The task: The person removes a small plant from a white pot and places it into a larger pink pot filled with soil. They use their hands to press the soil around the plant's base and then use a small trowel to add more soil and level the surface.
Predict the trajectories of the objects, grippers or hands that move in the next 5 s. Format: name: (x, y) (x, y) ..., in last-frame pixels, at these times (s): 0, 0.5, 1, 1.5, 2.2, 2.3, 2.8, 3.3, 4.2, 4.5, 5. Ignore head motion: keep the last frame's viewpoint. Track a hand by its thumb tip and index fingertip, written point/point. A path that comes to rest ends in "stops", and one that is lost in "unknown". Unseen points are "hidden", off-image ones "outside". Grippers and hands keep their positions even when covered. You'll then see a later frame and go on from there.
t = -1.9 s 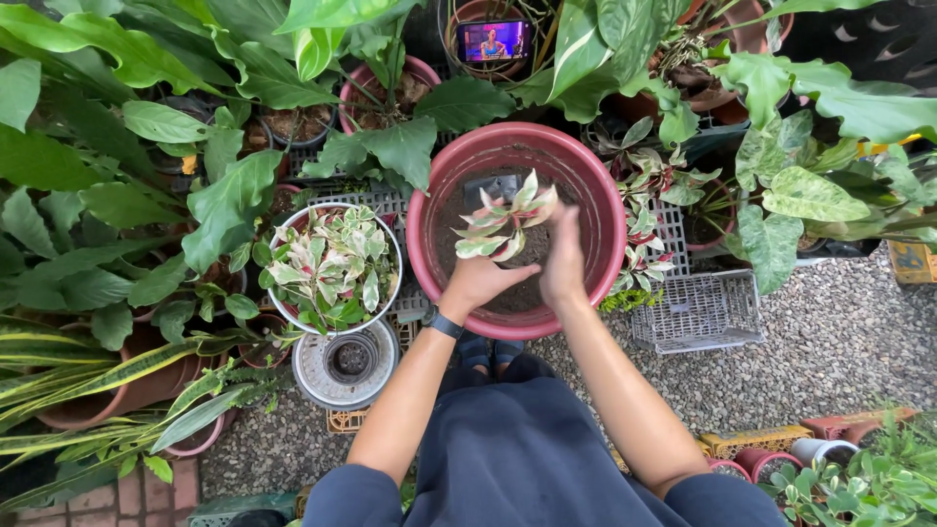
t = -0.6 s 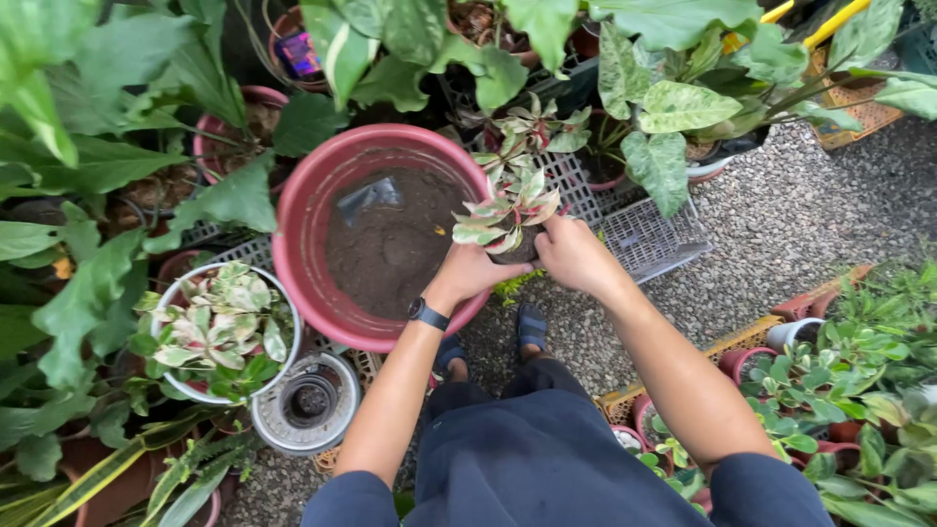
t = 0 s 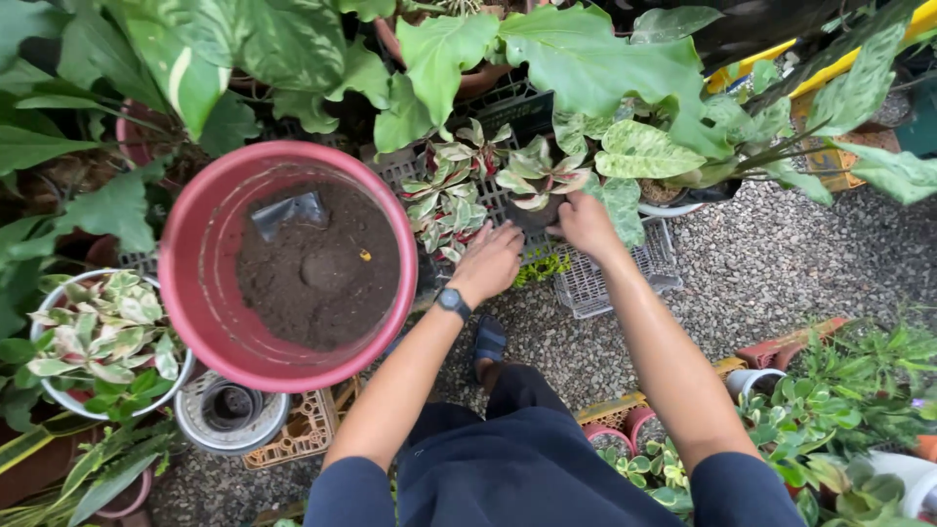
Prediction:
variegated plant in black nursery bag: (539, 189) (497, 189) (495, 183) (471, 179) stops
small black plastic nursery bag: (288, 212) (288, 212) (288, 212) (288, 212) (307, 213) (303, 218) (300, 240) (294, 260) (287, 275) (281, 268) (295, 243)
left hand: (515, 259)/(520, 237) (508, 252)/(488, 214) (497, 253)/(486, 220) (384, 274)/(385, 254) (241, 290)/(246, 274) (247, 282)/(248, 261) (271, 249)/(283, 250) (289, 259)/(296, 256) (290, 276)/(269, 244) (288, 277)/(268, 240) (303, 251)/(304, 229)
right hand: (564, 205)/(553, 199) (519, 196)/(516, 190) (522, 190)/(516, 180) (416, 228)/(412, 218) (338, 211)/(348, 207) (332, 216)/(337, 214) (346, 228)/(358, 204) (299, 255)/(306, 253) (296, 262)/(296, 249) (277, 259)/(300, 272) (291, 252)/(295, 250)

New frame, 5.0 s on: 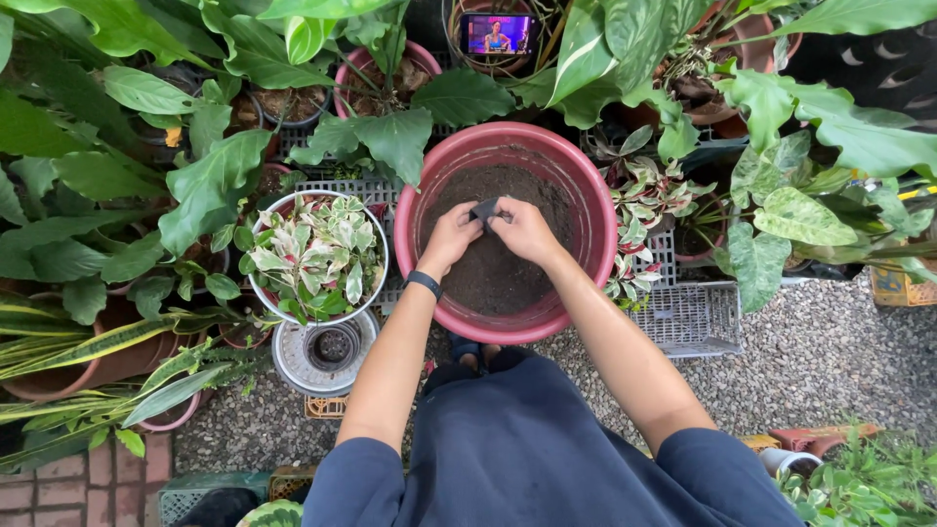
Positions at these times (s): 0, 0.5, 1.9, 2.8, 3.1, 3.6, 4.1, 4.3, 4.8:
small black plastic nursery bag: (488, 212) (488, 211) (491, 226) (487, 231) (470, 218) (433, 215) (462, 215) (476, 212) (491, 232)
left hand: (479, 222)/(481, 203) (472, 225)/(476, 195) (481, 233)/(490, 218) (488, 234)/(471, 224) (450, 221)/(451, 213) (410, 218)/(415, 207) (445, 221)/(444, 204) (462, 220)/(461, 200) (483, 240)/(482, 219)
right hand: (492, 218)/(492, 218) (486, 223)/(483, 216) (497, 229)/(485, 229) (488, 200)/(481, 214) (520, 198)/(506, 193) (447, 239)/(452, 204) (471, 254)/(477, 217) (474, 296)/(471, 258) (518, 304)/(507, 287)

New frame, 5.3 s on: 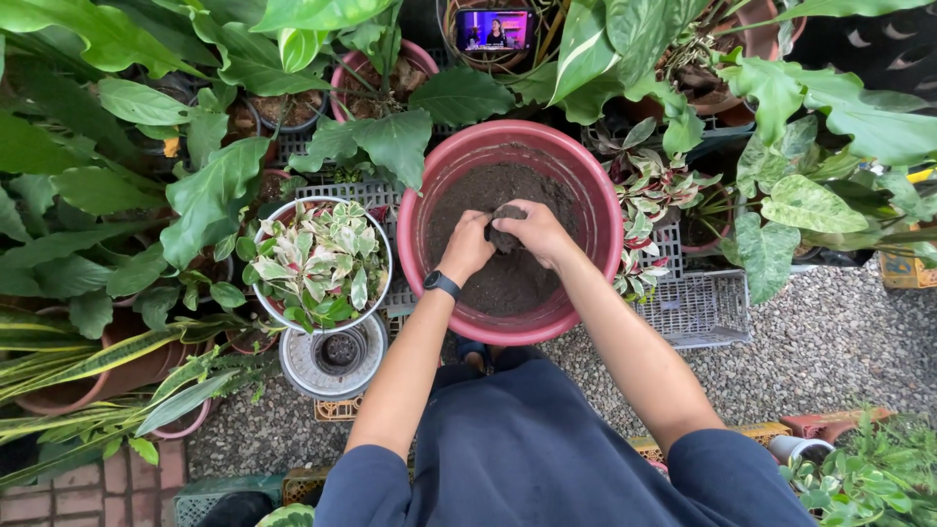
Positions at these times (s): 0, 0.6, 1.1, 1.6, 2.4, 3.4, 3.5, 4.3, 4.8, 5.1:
left hand: (492, 239)/(492, 216) (486, 239)/(490, 217) (489, 241)/(487, 212) (492, 236)/(492, 210) (488, 248)/(493, 223) (477, 258)/(491, 230) (479, 267)/(495, 237) (484, 248)/(482, 228) stops
right hand: (494, 225)/(492, 218) (508, 222)/(505, 213) (526, 221)/(518, 216) (510, 276)/(521, 232) (502, 271)/(493, 264) (475, 308)/(465, 289) (476, 308)/(466, 292) (507, 304)/(500, 300) (500, 221)/(496, 218) (518, 223)/(512, 215)

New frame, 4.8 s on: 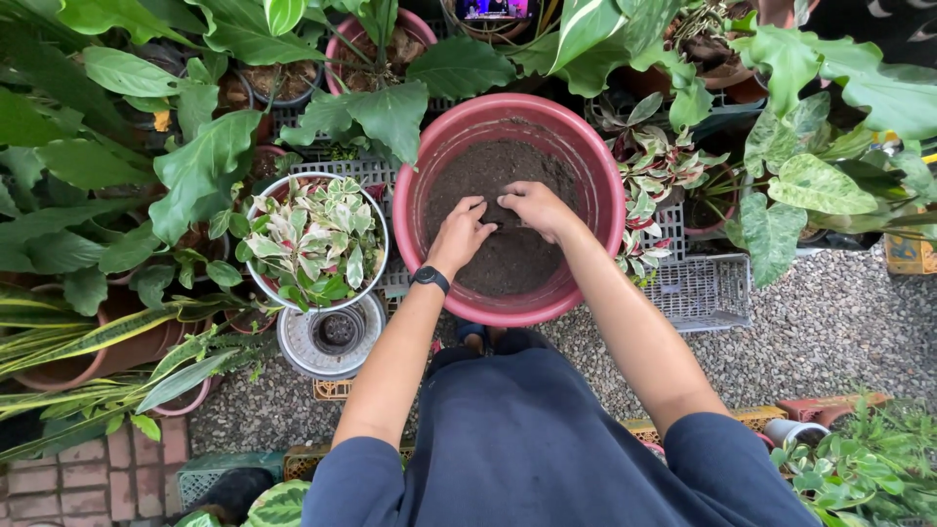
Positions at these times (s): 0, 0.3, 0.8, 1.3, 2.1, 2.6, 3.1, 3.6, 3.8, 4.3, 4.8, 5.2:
left hand: (493, 227)/(485, 205) (488, 227)/(486, 209) (484, 218)/(487, 212) (485, 214)/(473, 212) (481, 220)/(473, 226) (482, 219)/(475, 225) (481, 221)/(476, 225) (485, 219)/(481, 222) (485, 220)/(482, 223) (484, 219)/(478, 223) (487, 216)/(478, 218) (479, 209)/(476, 213)
right hand: (503, 201)/(499, 197) (522, 203)/(516, 194) (507, 244)/(510, 234) (539, 201)/(552, 202) (517, 212)/(514, 226) (483, 275)/(472, 258) (463, 284)/(458, 268) (512, 273)/(505, 273) (505, 221)/(497, 216) (508, 223)/(499, 204) (530, 196)/(540, 196) (518, 216)/(522, 217)

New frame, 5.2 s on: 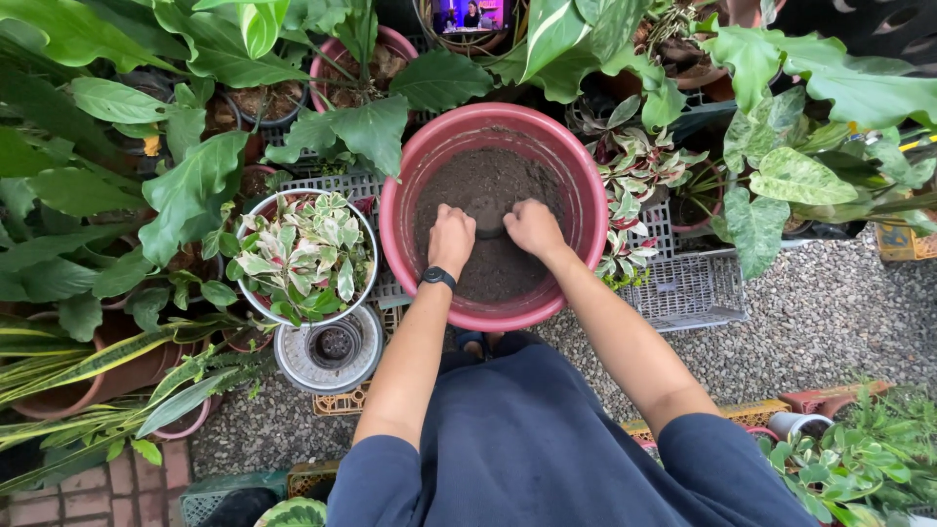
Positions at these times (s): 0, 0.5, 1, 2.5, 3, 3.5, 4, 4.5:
right hand: (505, 220)/(509, 221) (506, 265)/(521, 260) (475, 299)/(478, 284) (506, 219)/(512, 223) (510, 217)/(520, 224) (510, 222)/(515, 224) (506, 222)/(510, 231) (488, 231)/(486, 220)

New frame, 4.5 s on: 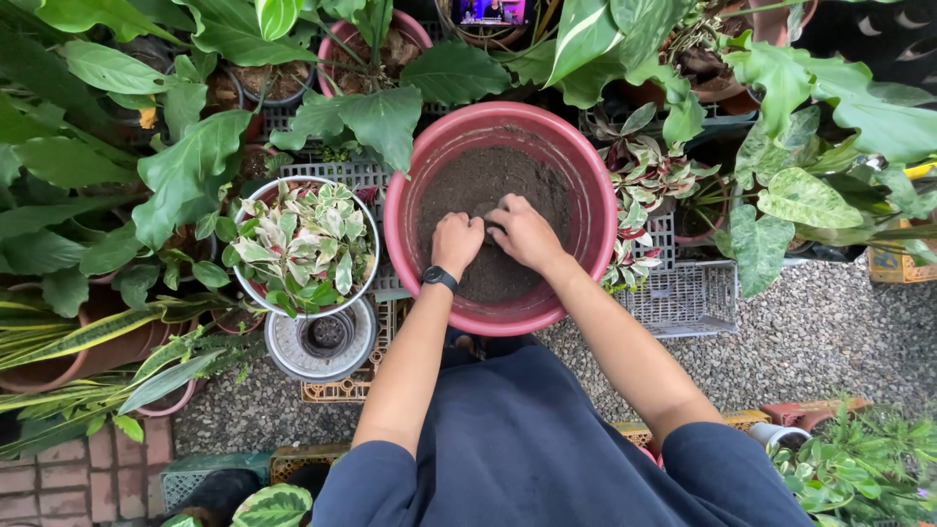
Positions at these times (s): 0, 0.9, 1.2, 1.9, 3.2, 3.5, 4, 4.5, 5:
variegated leafy cutting: hidden hidden hidden hidden (332, 216) (329, 199) (481, 174) (531, 171) (516, 182)
left hand: (475, 218)/(469, 226) (458, 210)/(462, 206) (462, 216)/(464, 212) (469, 220)/(469, 210) (340, 228)/(348, 228) (347, 216)/(351, 216) (476, 205)/(474, 198) (485, 190)/(488, 178) (465, 193)/(469, 183)
right hand: (494, 227)/(493, 216) (483, 296)/(478, 286) (508, 297)/(503, 290) (500, 223)/(486, 207) (372, 247)/(370, 240) (378, 226)/(373, 212) (484, 201)/(484, 185) (524, 202)/(520, 186) (510, 205)/(513, 196)

